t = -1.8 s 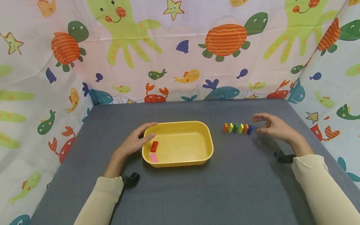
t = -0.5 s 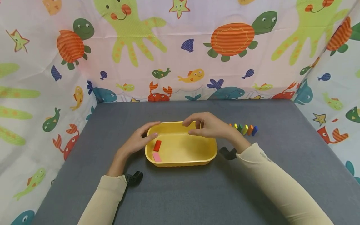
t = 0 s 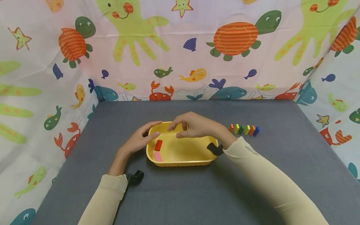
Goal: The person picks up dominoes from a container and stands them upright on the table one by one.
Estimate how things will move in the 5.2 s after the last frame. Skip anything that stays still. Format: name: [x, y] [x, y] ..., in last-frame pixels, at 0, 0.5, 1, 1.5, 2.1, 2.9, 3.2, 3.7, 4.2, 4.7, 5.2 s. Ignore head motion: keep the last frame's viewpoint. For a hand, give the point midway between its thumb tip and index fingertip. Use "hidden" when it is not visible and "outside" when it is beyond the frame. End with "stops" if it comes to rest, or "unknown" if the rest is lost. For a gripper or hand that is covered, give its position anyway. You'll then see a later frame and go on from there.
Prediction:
red domino: [159, 145] [159, 145] [159, 147] [169, 144] [168, 145] [168, 145] [167, 145] [168, 146] [169, 147] [183, 132] [221, 117]
right hand: [175, 134] [169, 144] [164, 148] [171, 142] [173, 143] [170, 146] [169, 146] [170, 147] [170, 146] [184, 133] [223, 119]

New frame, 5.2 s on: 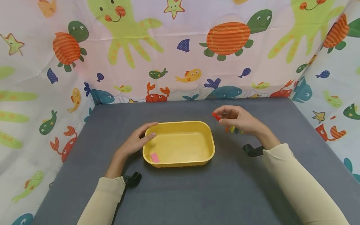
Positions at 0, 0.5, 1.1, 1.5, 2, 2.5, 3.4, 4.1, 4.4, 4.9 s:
red domino: [216, 116] [253, 108] [262, 119] [259, 128] [258, 129] [258, 129] hidden [257, 130] stops
right hand: [217, 118] [252, 111] [260, 122] [258, 129] [256, 131] [256, 130] [208, 121] [164, 144] [159, 154] [165, 154]

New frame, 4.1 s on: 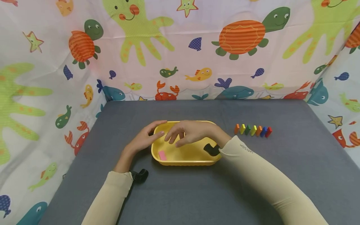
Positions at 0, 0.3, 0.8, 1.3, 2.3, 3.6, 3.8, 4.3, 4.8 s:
pink domino: [163, 155] [163, 157] [163, 156] [171, 156] [188, 144] [181, 142] [182, 142] stops
right hand: [172, 143] [167, 152] [173, 153] [171, 157] [189, 142] [182, 140] [182, 141] [181, 145] [183, 146]

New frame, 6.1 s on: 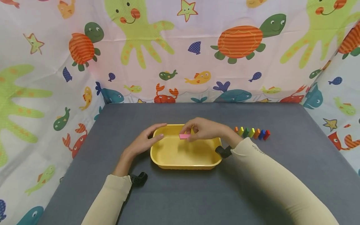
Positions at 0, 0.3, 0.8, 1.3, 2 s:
pink domino: [185, 136] [206, 126] [256, 117] [278, 129] [272, 135]
right hand: [186, 138] [206, 127] [256, 120] [276, 132] [270, 135]

